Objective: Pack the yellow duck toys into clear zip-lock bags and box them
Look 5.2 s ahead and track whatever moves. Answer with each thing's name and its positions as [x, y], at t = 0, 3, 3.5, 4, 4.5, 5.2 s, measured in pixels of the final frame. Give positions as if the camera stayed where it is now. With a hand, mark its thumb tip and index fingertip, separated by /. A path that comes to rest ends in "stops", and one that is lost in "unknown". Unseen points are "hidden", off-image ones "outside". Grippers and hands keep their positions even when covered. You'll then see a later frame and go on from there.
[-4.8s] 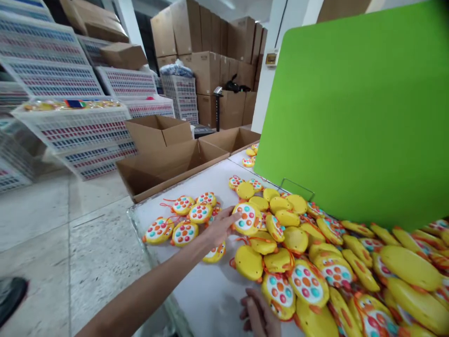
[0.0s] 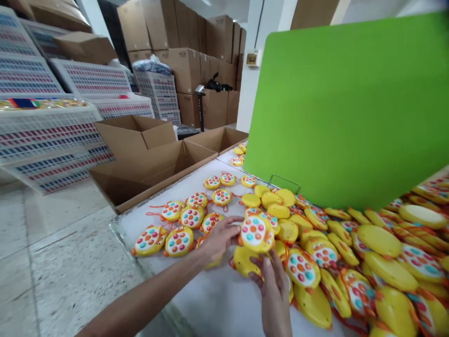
yellow duck toy with colored buttons: [256, 232] [236, 219] stops
yellow duck toy with colored buttons: hidden [266, 217] [286, 291] [280, 308] [266, 325] [255, 287]
left hand: [244, 228]/[245, 221] [274, 227]/[261, 204] [279, 285]/[281, 268] [279, 302]/[275, 292] [279, 316]/[273, 294] [252, 295]/[246, 260]
right hand: [268, 262]/[268, 252] [266, 257]/[280, 241] [292, 294]/[292, 273] [286, 295]/[282, 282] [281, 299]/[272, 281] [266, 303]/[271, 277]

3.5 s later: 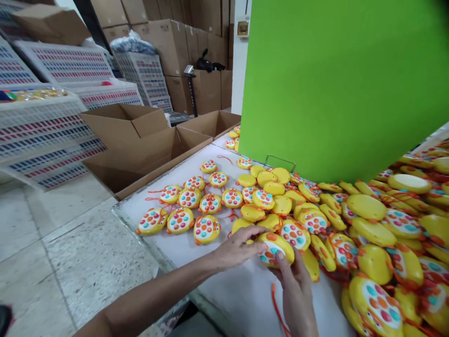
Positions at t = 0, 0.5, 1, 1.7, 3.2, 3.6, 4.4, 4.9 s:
yellow duck toy with colored buttons: [232, 198] [232, 198] [232, 198] [232, 198] [244, 258] [243, 255] [243, 259] [244, 260]
yellow duck toy with colored buttons: [275, 249] [267, 261] [256, 274] [249, 250] [211, 183] stops
left hand: [269, 246]/[272, 233] [268, 258]/[266, 252] [268, 269]/[264, 254] [246, 256]/[241, 231] [243, 253]/[245, 236] [243, 249]/[245, 236] [240, 250]/[242, 237] [242, 254]/[245, 241]
right hand: [281, 252]/[283, 237] [275, 253]/[273, 244] [271, 257]/[264, 244] [258, 261]/[264, 243] unknown

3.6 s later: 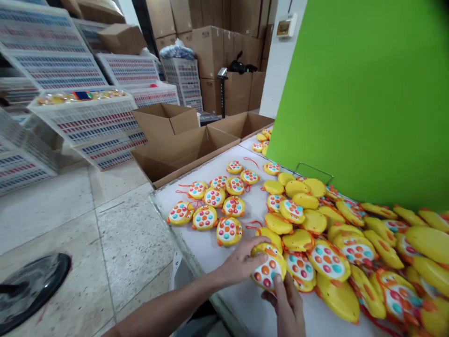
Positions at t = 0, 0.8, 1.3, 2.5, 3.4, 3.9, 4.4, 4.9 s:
yellow duck toy with colored buttons: [268, 267] [269, 271] [270, 273] [281, 290] outside hidden hidden hidden
yellow duck toy with colored buttons: [270, 239] [270, 239] [270, 239] [270, 239] [270, 239] [274, 239] [282, 269] [295, 308]
left hand: [270, 262]/[272, 247] [268, 262]/[269, 247] [271, 266]/[272, 253] [282, 281]/[282, 263] [299, 285]/[297, 274] [276, 258]/[277, 234] [277, 250]/[286, 267] [294, 300]/[294, 294]
right hand: [280, 275]/[275, 268] [283, 283]/[285, 264] [280, 282]/[282, 262] [290, 298]/[292, 276] outside unknown

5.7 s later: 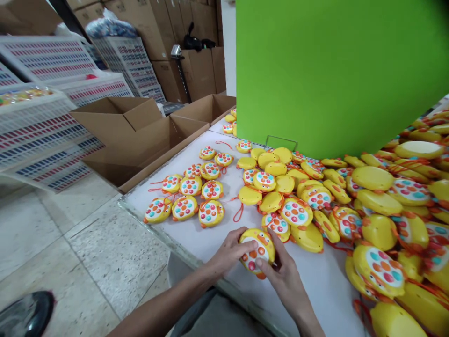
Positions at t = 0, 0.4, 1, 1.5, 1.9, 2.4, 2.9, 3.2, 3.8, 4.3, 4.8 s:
yellow duck toy with colored buttons: [257, 251] [259, 249] [308, 294] [279, 273] [275, 270] [270, 265] [269, 265] [275, 264] [318, 288] [285, 279] [273, 270]
left hand: [260, 244]/[257, 243] [264, 264]/[259, 234] [257, 255]/[258, 256] [282, 264]/[282, 255] [275, 261]/[277, 251] [276, 290]/[272, 246] [269, 264]/[271, 246] [268, 251]/[279, 258] [268, 263]/[271, 273] [283, 262]/[286, 267] [278, 265]/[276, 256]
right hand: [261, 257]/[269, 229] [264, 260]/[275, 232] [299, 300]/[310, 275] [275, 285]/[296, 253] [289, 274]/[287, 262] [276, 272]/[278, 256] [278, 273]/[280, 256] [276, 293]/[293, 248] [312, 293]/[322, 268] [306, 278]/[297, 259] [286, 275]/[282, 256]

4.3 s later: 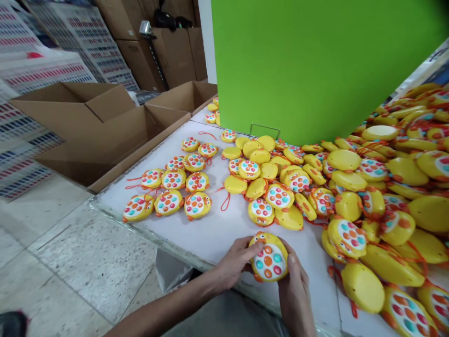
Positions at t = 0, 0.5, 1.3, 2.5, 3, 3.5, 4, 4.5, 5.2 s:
yellow duck toy with colored buttons: [268, 257] [257, 252] [255, 245] [254, 252] [213, 163] stops
yellow duck toy with colored buttons: [236, 184] [236, 184] [236, 184] [236, 184] [236, 184] [232, 196] [246, 233] [247, 245] [243, 228]
left hand: [266, 243]/[269, 246] [261, 246]/[260, 238] [258, 259]/[254, 225] [254, 266]/[253, 232] [221, 191]/[222, 183] [228, 192]/[230, 188] [247, 241]/[247, 216] [246, 238]/[252, 231] [243, 222]/[240, 217]
right hand: [286, 253]/[279, 238] [269, 254]/[265, 238] [268, 251]/[263, 238] [265, 254]/[263, 240] unknown

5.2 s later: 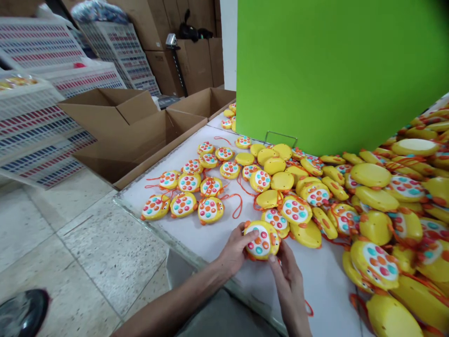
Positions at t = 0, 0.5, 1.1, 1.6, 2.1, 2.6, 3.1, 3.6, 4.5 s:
yellow duck toy with colored buttons: [260, 240] [261, 248] [258, 244] [210, 167] stops
yellow duck toy with colored buttons: [260, 181] [260, 181] [260, 181] [260, 181] [255, 187] [271, 228] [269, 231] [263, 244] [261, 246]
left hand: [260, 233]/[256, 227] [262, 253]/[260, 240] [257, 251]/[257, 242] [238, 184]/[237, 183] [253, 183]/[254, 181] [248, 211]/[247, 215] [257, 232]/[256, 222] [260, 240]/[262, 233] [258, 244]/[261, 230]
right hand: [274, 254]/[279, 237] [268, 246]/[270, 237] [263, 245]/[266, 232] [271, 252]/[271, 247] [276, 248]/[271, 244] [273, 235]/[278, 227] [256, 251]/[256, 246] [274, 251]/[276, 234] [272, 247]/[272, 234]

